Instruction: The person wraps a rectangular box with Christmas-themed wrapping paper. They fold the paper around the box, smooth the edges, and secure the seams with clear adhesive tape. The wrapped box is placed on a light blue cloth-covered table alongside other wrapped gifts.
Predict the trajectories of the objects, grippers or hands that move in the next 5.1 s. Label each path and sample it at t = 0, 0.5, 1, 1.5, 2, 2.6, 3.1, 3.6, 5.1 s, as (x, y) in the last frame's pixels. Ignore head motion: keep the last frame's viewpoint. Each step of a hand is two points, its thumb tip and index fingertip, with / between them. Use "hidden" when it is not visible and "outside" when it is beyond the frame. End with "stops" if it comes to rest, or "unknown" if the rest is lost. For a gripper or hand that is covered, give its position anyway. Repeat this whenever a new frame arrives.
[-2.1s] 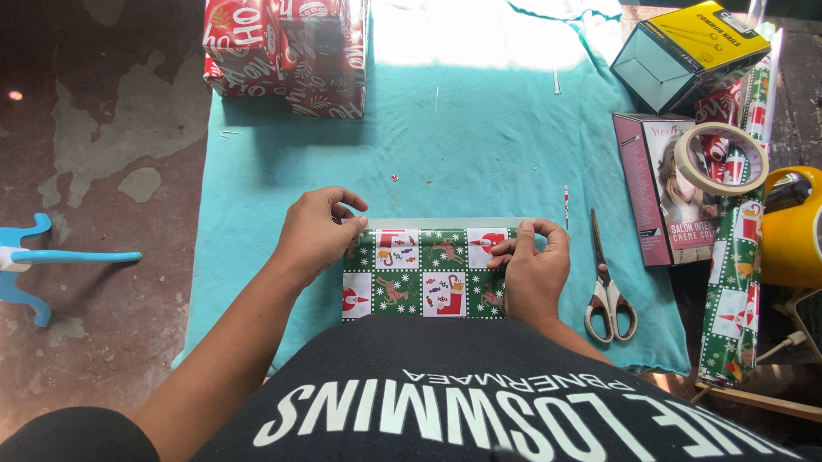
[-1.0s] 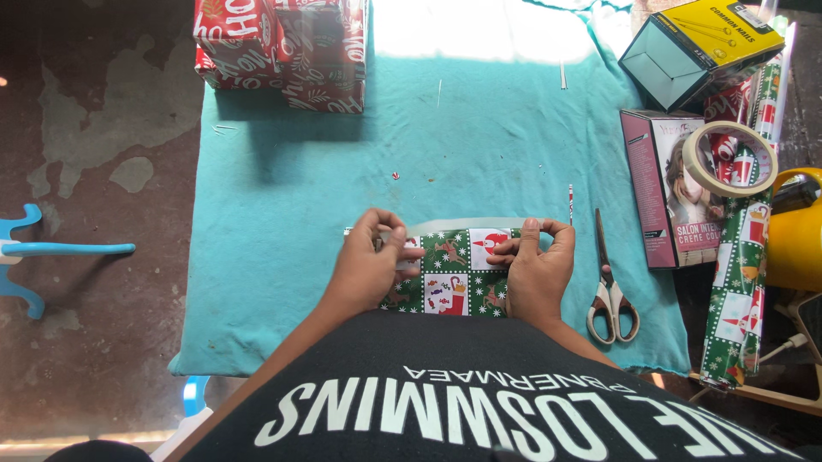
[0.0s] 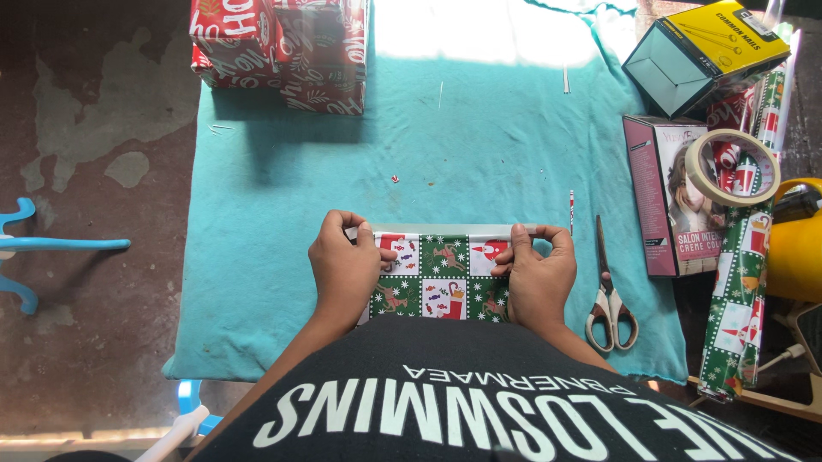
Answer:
left hand: (366, 223)/(366, 225) (365, 227)/(340, 204) (366, 226)/(344, 202) (364, 227)/(343, 203) (365, 227)/(345, 201) (363, 228)/(344, 197) (361, 235)/(339, 203) (363, 238)/(341, 205) (375, 234)/(367, 200)

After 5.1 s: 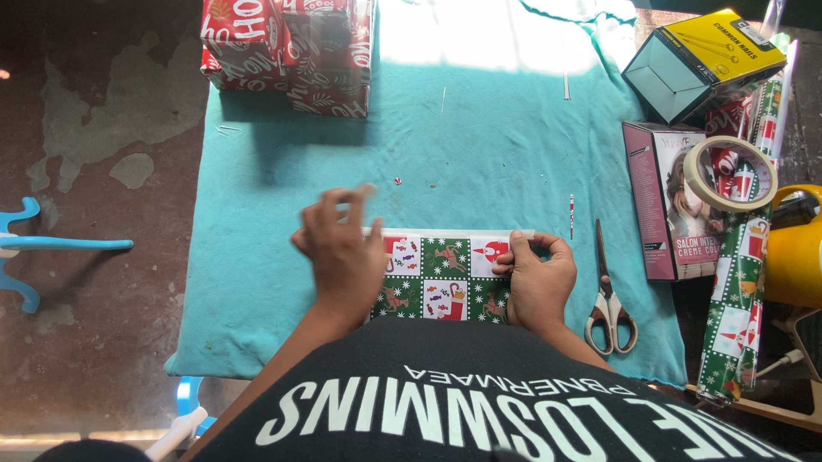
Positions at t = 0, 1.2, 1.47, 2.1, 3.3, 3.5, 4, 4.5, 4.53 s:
left hand: (379, 233)/(372, 198) (469, 279)/(481, 259) (468, 279)/(481, 260) (470, 279)/(482, 260) (468, 282)/(483, 261) (469, 280)/(482, 260) (451, 243)/(439, 208) (447, 240)/(435, 232) (448, 239)/(436, 232)
right hand: (518, 232)/(524, 238) (542, 243)/(538, 238) (539, 241)/(533, 250) (533, 216)/(522, 228) (527, 241)/(532, 244) (528, 235)/(526, 237) (502, 246)/(507, 235) (489, 245)/(492, 233) (487, 245)/(489, 232)

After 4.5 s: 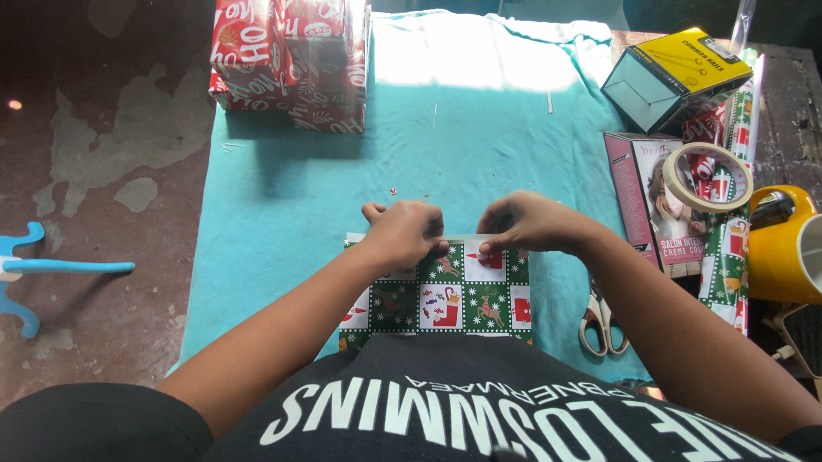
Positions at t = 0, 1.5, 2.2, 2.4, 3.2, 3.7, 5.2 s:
box wrapped in green Christmas paper: (437, 290) (442, 323) (446, 338) (444, 339) (444, 346) (445, 355) (452, 342)
strip of tape: (452, 237) (468, 282) (471, 304) (470, 306) (476, 319) (474, 338) (494, 324)
left hand: (445, 248)/(433, 241) (455, 290)/(442, 285) (462, 319)/(446, 295) (460, 321)/(454, 288) (477, 336)/(459, 316) (474, 357)/(461, 341) (479, 339)/(458, 331)
right hand: (483, 253)/(484, 241) (493, 291)/(498, 285) (494, 316)/(507, 308) (495, 320)/(505, 311) (495, 339)/(503, 316) (494, 352)/(498, 346) (539, 324)/(536, 333)

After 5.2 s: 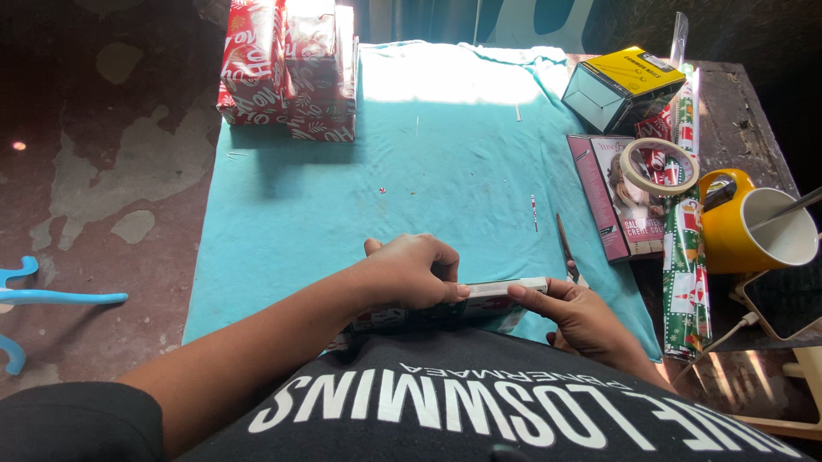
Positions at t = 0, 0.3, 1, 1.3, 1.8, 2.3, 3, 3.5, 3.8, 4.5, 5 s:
box wrapped in green Christmas paper: (441, 311) (441, 311) (442, 312) (441, 312) (428, 298) (467, 238) (471, 235) (479, 232) (481, 235) (476, 241) (475, 240)
strip of tape: (478, 290) (478, 291) (481, 292) (480, 291) (423, 277) (459, 222) (447, 218) (437, 209) (436, 214) (428, 224) (424, 223)
left hand: (465, 298)/(445, 296) (468, 299)/(447, 298) (469, 302)/(448, 300) (467, 301)/(449, 299) (426, 260)/(423, 248) (389, 233)/(365, 210) (397, 217)/(392, 212) (396, 220)/(391, 202) (393, 223)/(389, 215) (388, 223)/(386, 221) (390, 223)/(383, 205)
right hand: (519, 287)/(518, 301) (525, 282)/(525, 299) (554, 268)/(543, 296) (537, 261)/(540, 251) (474, 288)/(473, 272) (515, 240)/(516, 224) (470, 235)/(467, 218) (451, 222)/(450, 207) (451, 226)/(450, 212) (446, 225)/(451, 227) (443, 224)/(451, 226)

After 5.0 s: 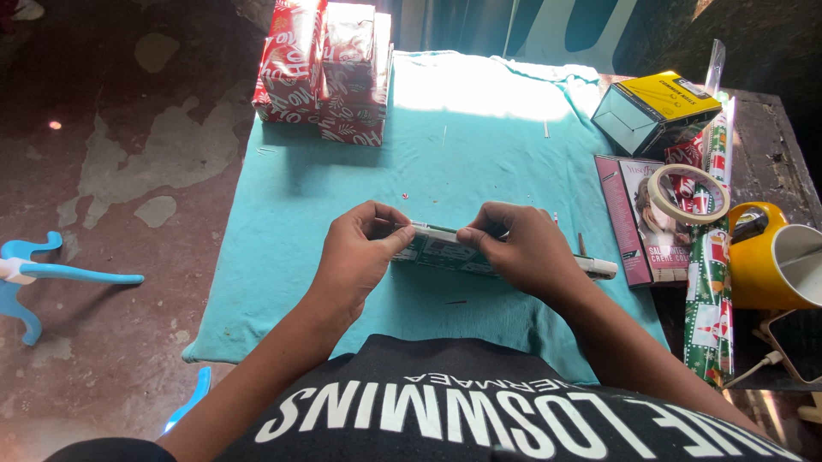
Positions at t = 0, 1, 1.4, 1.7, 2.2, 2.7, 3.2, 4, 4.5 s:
box wrapped in green Christmas paper: (495, 257) (495, 253) (494, 254) (496, 252) (476, 265) (444, 282) (435, 278) (426, 273) (426, 287)
left hand: (411, 233)/(404, 215) (425, 222)/(389, 179) (407, 198)/(390, 189) (435, 218)/(399, 180) (402, 187)/(400, 179) (434, 239)/(447, 216) (438, 240)/(442, 236) (458, 237)/(453, 233) (456, 250)/(453, 241)
right hand: (463, 237)/(471, 240) (463, 237)/(470, 242) (462, 236)/(470, 241) (470, 223)/(473, 230) (512, 258)/(513, 246) (465, 232)/(453, 219) (496, 246)/(496, 241) (547, 254)/(539, 266) (527, 234)/(528, 254)

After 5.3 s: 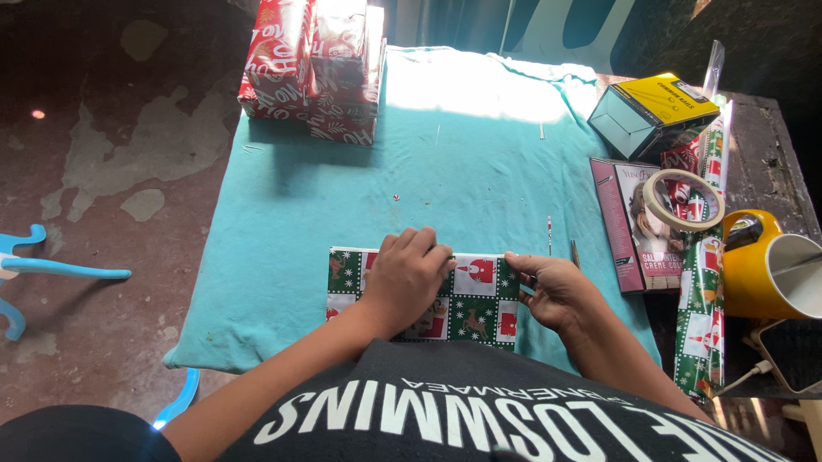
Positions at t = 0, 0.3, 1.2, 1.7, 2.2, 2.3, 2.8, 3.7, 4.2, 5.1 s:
box wrapped in green Christmas paper: (423, 299) (427, 299) (424, 305) (418, 305) (427, 275) (422, 274) (417, 283) (409, 273) (407, 274) (418, 269)
left hand: (451, 265)/(442, 258) (378, 249)/(376, 251) (416, 298)/(413, 249) (417, 299)/(408, 251) (428, 271)/(433, 226) (427, 269)/(417, 225) (387, 261)/(389, 219) (403, 252)/(367, 212) (405, 250)/(372, 213) (368, 254)/(366, 250)
right hand: (510, 253)/(507, 261) (519, 257)/(509, 262) (420, 291)/(427, 243) (435, 281)/(445, 238) (426, 300)/(444, 245) (425, 298)/(443, 243) (424, 302)/(444, 248) (421, 296)/(439, 241) (425, 285)/(424, 238) (451, 249)/(457, 217)

